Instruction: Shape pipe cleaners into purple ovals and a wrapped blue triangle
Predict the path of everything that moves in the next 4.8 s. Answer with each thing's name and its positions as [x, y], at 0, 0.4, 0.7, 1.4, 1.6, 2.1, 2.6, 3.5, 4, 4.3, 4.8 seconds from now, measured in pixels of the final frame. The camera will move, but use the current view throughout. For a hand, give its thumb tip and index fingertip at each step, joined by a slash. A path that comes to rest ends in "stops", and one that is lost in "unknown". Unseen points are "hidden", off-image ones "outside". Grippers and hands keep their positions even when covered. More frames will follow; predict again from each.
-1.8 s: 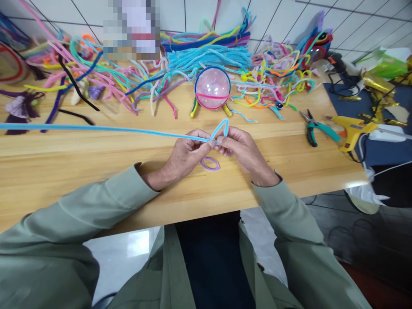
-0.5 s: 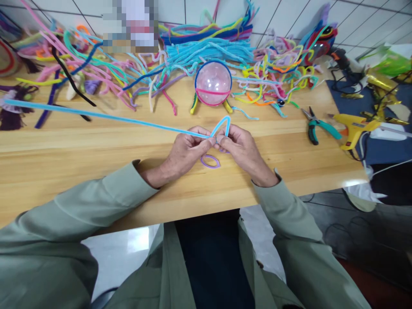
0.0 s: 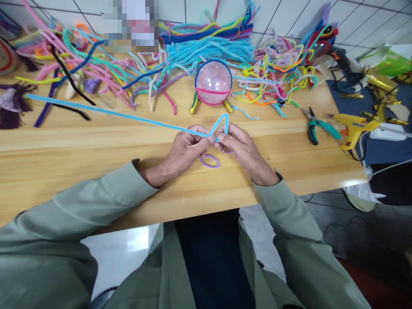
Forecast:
right hand: [215, 134]/[217, 139] [213, 134]/[218, 140] [215, 133]/[220, 139] [229, 120]/[232, 133] [235, 114]/[240, 135] [238, 111]/[239, 129] [238, 115]/[237, 126] [251, 108]/[249, 126] [245, 114]/[244, 122] [241, 118]/[241, 120] [218, 137]/[225, 133]

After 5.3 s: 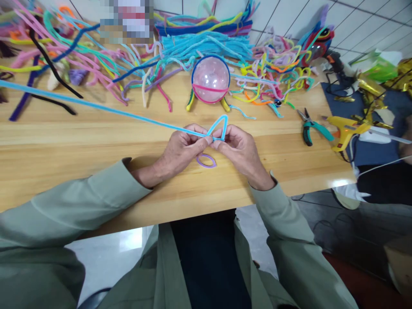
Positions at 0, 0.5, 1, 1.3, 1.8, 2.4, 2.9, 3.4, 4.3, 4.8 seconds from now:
light blue pipe cleaner: [152, 121] [154, 119] [154, 118] [152, 117] [152, 119] [150, 116] [151, 115] [169, 97] [227, 138] [237, 157]
left hand: [219, 139]/[208, 142] [220, 142]/[210, 141] [218, 139]/[208, 141] [219, 140]/[207, 141] [219, 140]/[208, 146] [220, 141]/[207, 148] [218, 140]/[207, 143] [220, 141]/[209, 141] [227, 165]/[220, 163] [227, 183]/[223, 183]
right hand: [207, 141]/[213, 140] [212, 139]/[215, 142] [212, 138]/[218, 140] [209, 141]/[213, 142] [212, 142]/[213, 143] [211, 140]/[214, 144] [211, 141]/[215, 142] [214, 137]/[216, 138] [243, 148]/[232, 144] [239, 171]/[229, 169]

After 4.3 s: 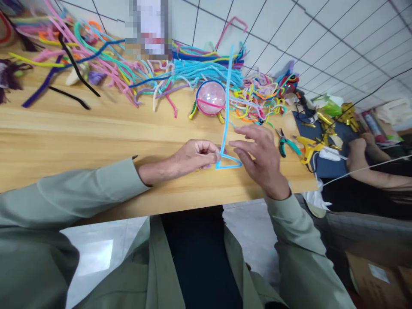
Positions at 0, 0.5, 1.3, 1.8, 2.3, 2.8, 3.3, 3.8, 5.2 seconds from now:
light blue pipe cleaner: [224, 142] [231, 157] [231, 162] [230, 157] [228, 152] [228, 152] [225, 152] [221, 160] [219, 155]
left hand: [223, 162]/[217, 161] [222, 176]/[219, 177] [227, 166]/[222, 167] [225, 158]/[220, 162] [223, 153]/[218, 156] [223, 153]/[219, 155] [223, 153]/[219, 152] [222, 152]/[216, 151] [220, 148]/[214, 146]
right hand: [235, 150]/[227, 146] [232, 168]/[224, 165] [230, 157]/[225, 156] [228, 159]/[223, 155] [223, 158]/[222, 153] [222, 160]/[221, 157] [220, 162]/[221, 154] [219, 162]/[217, 157] [218, 158]/[221, 164]

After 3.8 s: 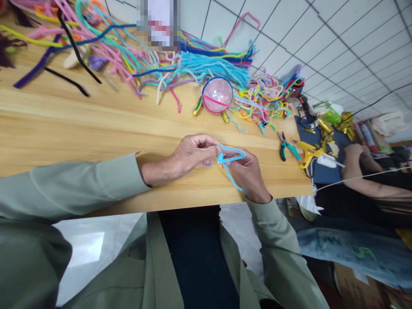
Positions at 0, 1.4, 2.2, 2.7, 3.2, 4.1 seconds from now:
light blue pipe cleaner: [224, 160] [223, 154] [221, 151] [221, 151] [222, 154] [222, 156]
right hand: [221, 161]/[220, 156] [221, 157]/[223, 163] [219, 156]/[220, 160] [220, 157]/[221, 160] [225, 165]/[221, 165] [233, 171]/[230, 168]

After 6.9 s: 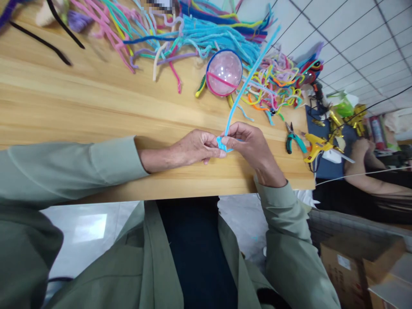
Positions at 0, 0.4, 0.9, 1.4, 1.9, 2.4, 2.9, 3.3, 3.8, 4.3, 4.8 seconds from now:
light blue pipe cleaner: [227, 133] [226, 132] [228, 129] [229, 128] [225, 138] [231, 146] [229, 141] [228, 137] [225, 142] stops
left hand: [224, 156]/[218, 156] [223, 155]/[217, 155] [221, 157]/[218, 159] [226, 145]/[216, 151] [226, 148]/[219, 151] [233, 154]/[223, 156] [232, 143]/[223, 145] [232, 138]/[223, 137] [233, 136]/[223, 137] [230, 131]/[219, 134] [231, 135]/[220, 136]
right hand: [216, 141]/[224, 139] [215, 138]/[224, 138] [218, 134]/[227, 137] [221, 133]/[228, 136] [228, 131]/[229, 129] [233, 144]/[228, 142] [229, 141]/[223, 139] [225, 141]/[225, 136] [224, 144]/[224, 142] stops

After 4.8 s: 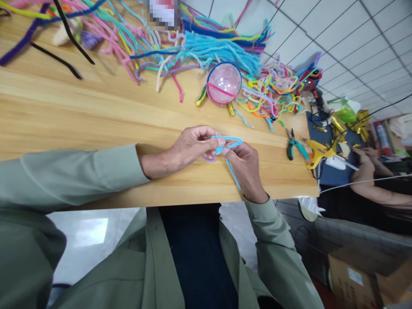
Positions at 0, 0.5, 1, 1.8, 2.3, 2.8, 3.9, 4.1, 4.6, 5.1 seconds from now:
left hand: [230, 143]/[219, 144] [230, 145]/[220, 146] [228, 142]/[218, 147] [221, 148]/[214, 155] [224, 151]/[214, 159] [225, 151]/[218, 159] [224, 165]/[221, 164] [225, 167]/[221, 165] [227, 161]/[226, 161] [227, 172]/[222, 163]
right hand: [221, 149]/[223, 151] [222, 147]/[225, 153] [232, 151]/[233, 145] [223, 156]/[220, 156] [220, 154]/[225, 150] [219, 150]/[227, 149] [224, 141]/[234, 146] [223, 139]/[236, 146] [227, 137]/[236, 143] [224, 137]/[235, 143]

